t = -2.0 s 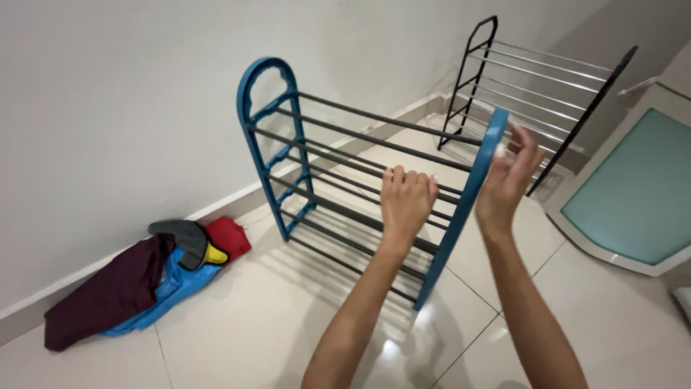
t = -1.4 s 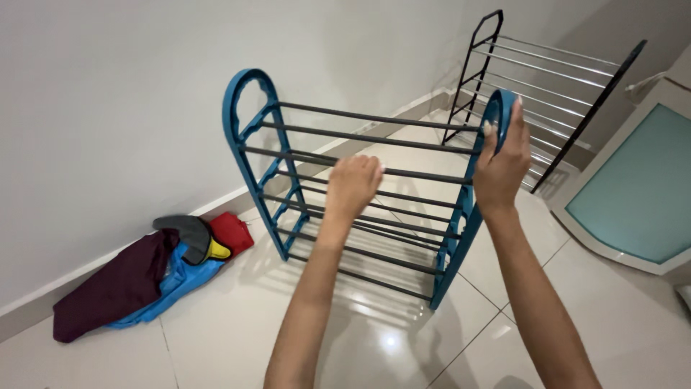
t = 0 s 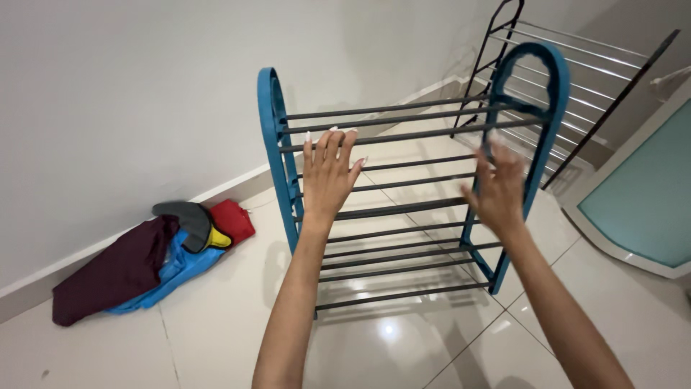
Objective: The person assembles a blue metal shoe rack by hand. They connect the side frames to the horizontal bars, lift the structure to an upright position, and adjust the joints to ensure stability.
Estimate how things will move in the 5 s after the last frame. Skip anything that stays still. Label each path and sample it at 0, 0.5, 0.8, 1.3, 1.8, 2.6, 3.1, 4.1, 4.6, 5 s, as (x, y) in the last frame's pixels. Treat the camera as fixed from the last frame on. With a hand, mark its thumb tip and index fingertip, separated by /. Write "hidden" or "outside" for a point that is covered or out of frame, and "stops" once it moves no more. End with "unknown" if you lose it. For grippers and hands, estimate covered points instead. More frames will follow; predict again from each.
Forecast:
blue shoe rack: (402, 186) (398, 182) (396, 185) (393, 244) (398, 255) (414, 257) stops
left hand: (366, 159)/(353, 133) (376, 206)/(374, 186) (355, 196)/(364, 185) (349, 213)/(357, 205) (362, 226)/(359, 223) (310, 230)/(308, 220) stops
right hand: (458, 182)/(475, 145) (447, 188)/(447, 183) (444, 186)/(444, 181) (427, 207)/(426, 203) (424, 221)/(424, 217) (341, 235)/(341, 232) (337, 239)/(333, 234) (334, 241)/(326, 234) (334, 238)/(328, 236) (328, 239)/(330, 237)

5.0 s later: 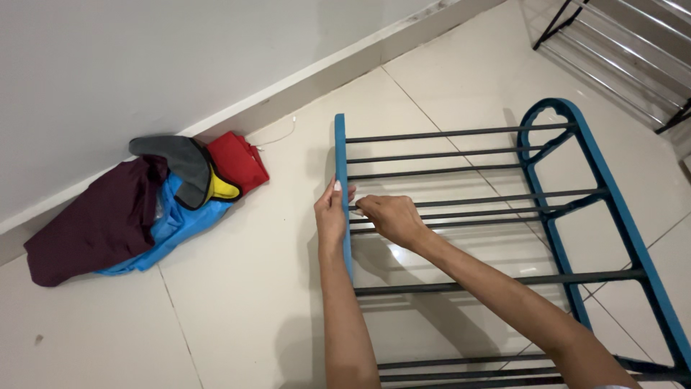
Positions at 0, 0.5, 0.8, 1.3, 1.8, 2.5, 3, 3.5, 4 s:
blue shoe rack: (483, 243) (483, 243) (485, 243) (484, 242) (486, 242) (484, 241) (475, 238) (474, 239) (452, 237)
right hand: (360, 212)/(363, 209) (368, 215)/(365, 208) (373, 213)/(360, 200) (365, 212)/(365, 208) (365, 211)/(360, 209) (368, 213)/(360, 206) (389, 208)/(380, 201) (382, 210)/(379, 204) (502, 195)/(501, 188)

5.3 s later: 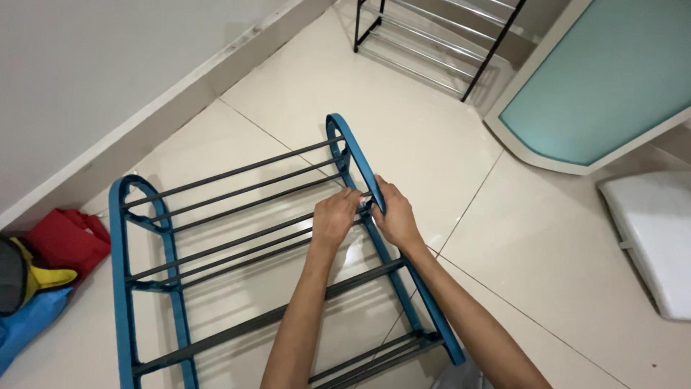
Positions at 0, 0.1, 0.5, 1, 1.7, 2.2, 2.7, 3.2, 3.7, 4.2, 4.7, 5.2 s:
blue shoe rack: (270, 270) (272, 271) (271, 274) (272, 272) (278, 277) (292, 279) (309, 283) (313, 286) (309, 284) stops
left hand: (359, 200)/(358, 198) (361, 201)/(359, 198) (358, 199)/(359, 199) (358, 202)/(358, 198) (249, 224)/(249, 222) (128, 256)/(105, 224) (163, 259)/(142, 240) (159, 253)/(143, 239) stops
right hand: (376, 206)/(378, 174) (376, 205)/(377, 174) (375, 206)/(375, 174) (374, 206)/(376, 173) (334, 206)/(326, 184) (254, 217)/(242, 193) (203, 237)/(190, 217) (174, 236)/(177, 233) (166, 237)/(171, 234) (167, 235)/(176, 232) (171, 236)/(172, 233) (176, 236)/(163, 234)

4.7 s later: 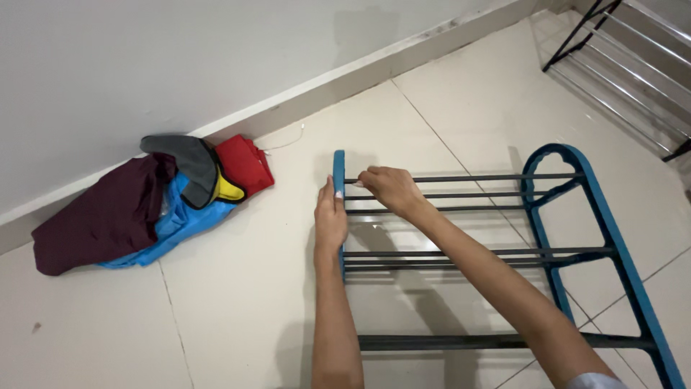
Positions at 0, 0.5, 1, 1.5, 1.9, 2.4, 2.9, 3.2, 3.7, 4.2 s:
blue shoe rack: (478, 283) (481, 280) (480, 282) (481, 279) (482, 281) (477, 278) (458, 283) (455, 281) (439, 271) (440, 264)
left hand: (336, 192)/(330, 174) (337, 194)/(330, 176) (337, 194)/(331, 175) (338, 193)/(332, 175) (338, 193)/(331, 176) (347, 194)/(330, 174) (341, 199)/(339, 172) (386, 195)/(387, 171) (545, 182)/(548, 171) (550, 175)/(553, 177)
right hand: (360, 183)/(360, 181) (360, 185)/(351, 179) (358, 186)/(354, 179) (361, 183)/(359, 181) (361, 182)/(363, 185) (370, 185)/(372, 184) (486, 182)/(482, 174) (566, 192)/(584, 164) (571, 195)/(589, 169) (579, 194)/(594, 164)

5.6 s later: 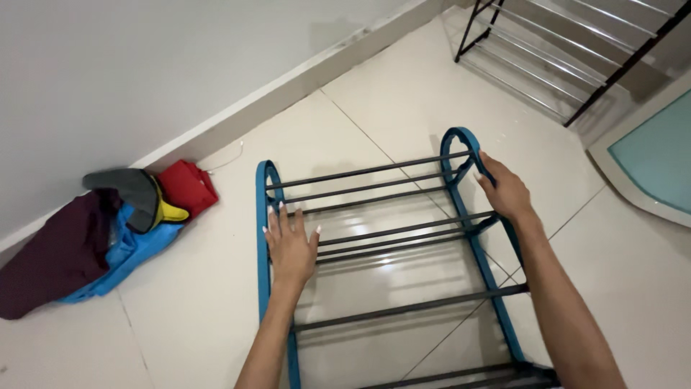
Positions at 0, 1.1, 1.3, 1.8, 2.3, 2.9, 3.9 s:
blue shoe rack: (391, 265) (398, 215) (400, 217) (401, 207) (414, 194) (417, 195) (404, 195)
left hand: (319, 234)/(300, 210) (312, 202)/(307, 176) (294, 224)/(293, 197) (286, 229)/(287, 198) (295, 212)/(296, 184) (297, 207)/(297, 185) (367, 216)/(361, 212)
right hand: (478, 176)/(481, 152) (476, 166)/(490, 150) (435, 186)/(449, 156) (344, 237)/(347, 230) (328, 219)/(325, 213) (321, 219)/(327, 217) (496, 214)/(497, 194)

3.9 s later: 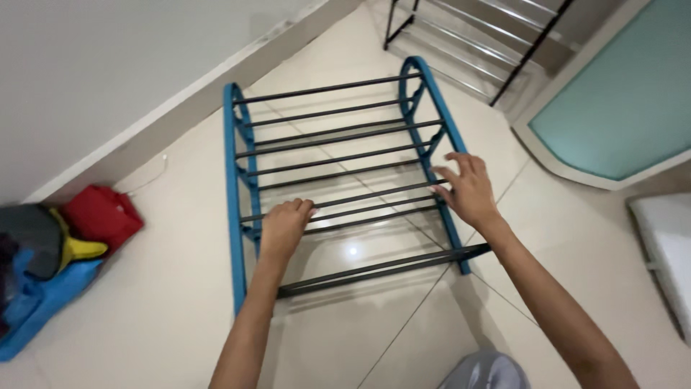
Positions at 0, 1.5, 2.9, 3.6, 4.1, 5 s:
left hand: (314, 211)/(308, 209) (449, 181)/(448, 180) (457, 179)/(461, 177) (453, 187)/(453, 176) (456, 180)/(453, 182) (302, 210)/(298, 203)
right hand: (437, 189)/(435, 170) (481, 168)/(474, 149) (482, 167)/(477, 150) (484, 169)/(477, 151) (480, 169)/(475, 153) (455, 155)/(461, 144)

